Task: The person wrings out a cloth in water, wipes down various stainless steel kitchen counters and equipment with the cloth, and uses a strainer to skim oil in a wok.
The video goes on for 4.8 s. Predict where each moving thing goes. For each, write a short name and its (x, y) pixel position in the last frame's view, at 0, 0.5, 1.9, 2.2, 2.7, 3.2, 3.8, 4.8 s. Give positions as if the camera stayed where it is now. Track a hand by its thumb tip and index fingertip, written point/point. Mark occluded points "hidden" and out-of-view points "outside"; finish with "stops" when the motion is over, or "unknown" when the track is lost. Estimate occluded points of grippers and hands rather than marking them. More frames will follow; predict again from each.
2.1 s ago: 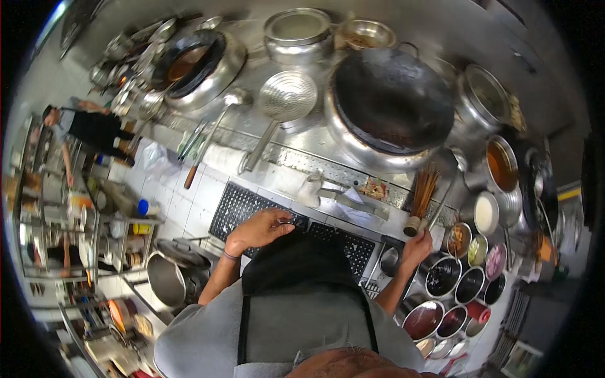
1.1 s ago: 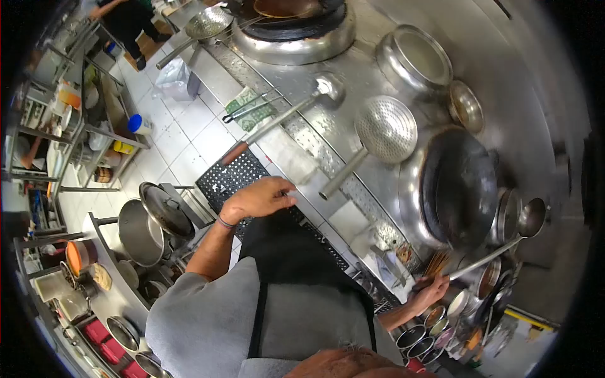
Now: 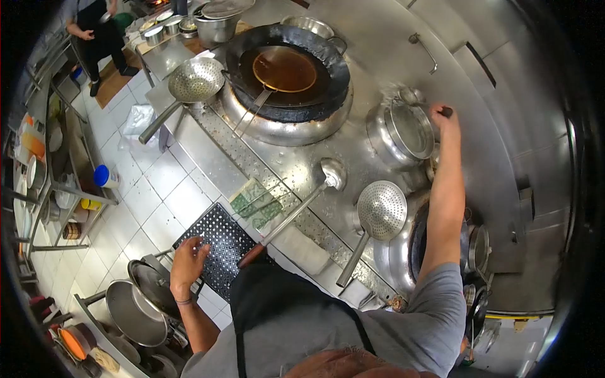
long steel ladle with dark handle: (422, 104) (428, 135) (390, 197) (369, 190) (399, 228) (452, 331) hidden hidden
left hand: (206, 248)/(199, 241) (210, 235)/(203, 228) (240, 246)/(230, 249) (246, 252)/(236, 254) (269, 264)/(255, 265) (338, 301)/(325, 297) (271, 338)/(259, 339) outside
right hand: (442, 102)/(442, 103) (420, 147)/(419, 150) (424, 237)/(407, 228) (395, 237)/(386, 222) (388, 279)/(395, 258) (420, 349)/(432, 344) (396, 340)/(403, 337) (308, 336)/(305, 330)

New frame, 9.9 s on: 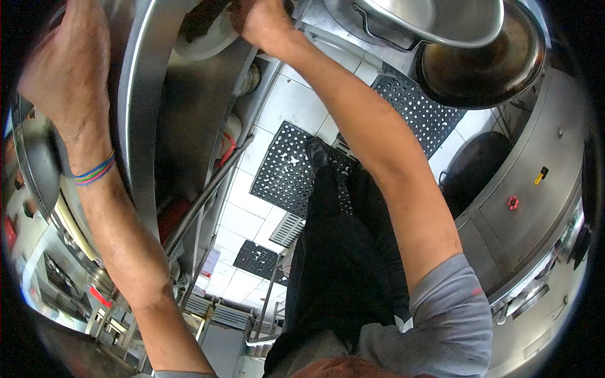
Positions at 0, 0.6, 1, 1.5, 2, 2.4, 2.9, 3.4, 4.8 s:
golden-brown piece of food: hidden (453, 174) (526, 323) hidden hidden hidden hidden hidden hidden
right hand: (240, 16)/(237, 5) (453, 178)/(459, 169) (523, 324)/(529, 326) unknown

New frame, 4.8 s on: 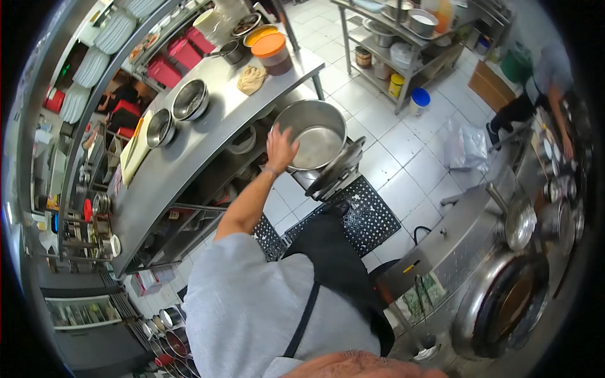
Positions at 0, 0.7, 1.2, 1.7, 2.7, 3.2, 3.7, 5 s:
beige cloth: (251, 79) (247, 74) (213, 126) (434, 238) (444, 279) (493, 225) (526, 193) (465, 267)
left hand: (297, 142)/(290, 128) (256, 80)/(248, 73) (219, 133)/(217, 132) (418, 231)/(433, 231) (443, 273)/(447, 281) (487, 223)/(496, 222) (518, 193)/(525, 195) (454, 261)/(462, 271)
right hand: (462, 369)/(467, 376) (472, 175)/(493, 168) (435, 234)/(443, 229) (415, 304)/(418, 302) (486, 217)/(480, 216) (500, 209)/(496, 206) (495, 218)/(490, 215) (430, 325)/(436, 318)

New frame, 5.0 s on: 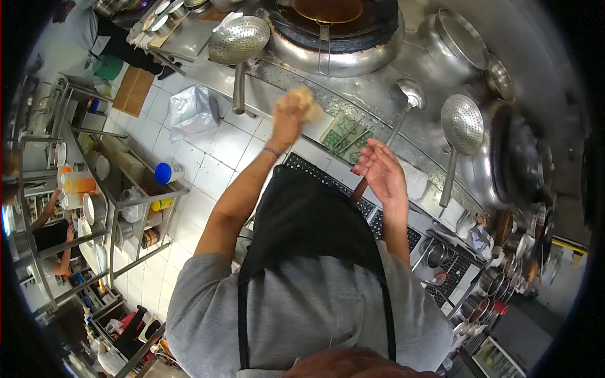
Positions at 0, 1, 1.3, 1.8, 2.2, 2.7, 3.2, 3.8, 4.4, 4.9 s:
beige cloth: (302, 102) (230, 129) (259, 112) (238, 116) (263, 130) (280, 132) (428, 109) (478, 49) (444, 53) (452, 53)
left hand: (301, 119)/(309, 104) (228, 128)/(229, 124) (264, 111)/(266, 111) (242, 120)/(242, 116) (258, 122)/(265, 121) (274, 119)/(284, 117) (427, 93)/(423, 90) (480, 49)/(479, 44) (452, 38)/(450, 40) (459, 38)/(455, 35)
right hand: (381, 148)/(370, 141) (416, 198)/(414, 190) (398, 188)/(396, 181) (378, 202)/(377, 195) (309, 219)/(307, 213) (337, 203)/(334, 194) (454, 179)/(460, 160) (486, 108)/(485, 97) (460, 34)/(454, 35) (460, 37)/(456, 42)

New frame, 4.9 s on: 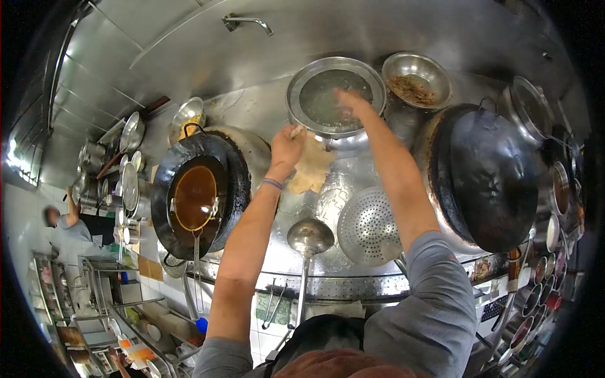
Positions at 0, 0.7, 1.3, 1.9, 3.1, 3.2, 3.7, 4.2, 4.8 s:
beige cloth: (310, 163) (291, 138) (304, 156) (310, 160) (318, 161) (316, 156) (302, 141) (312, 171) (312, 188)
left hand: (305, 133)/(301, 129) (261, 123)/(264, 115) (285, 145)/(311, 140) (293, 143)/(308, 147) (312, 142)/(310, 136) (307, 140)/(304, 132) (287, 110)/(294, 110) (280, 175)/(277, 158) (289, 183)/(329, 188)
right hand: (333, 92)/(335, 100) (316, 154)/(319, 140) (293, 177)/(305, 146) (300, 140)/(308, 147) (313, 107)/(314, 117) (322, 94)/(327, 96) (295, 135)/(286, 125) (314, 168)/(302, 154) (316, 165)/(308, 148)

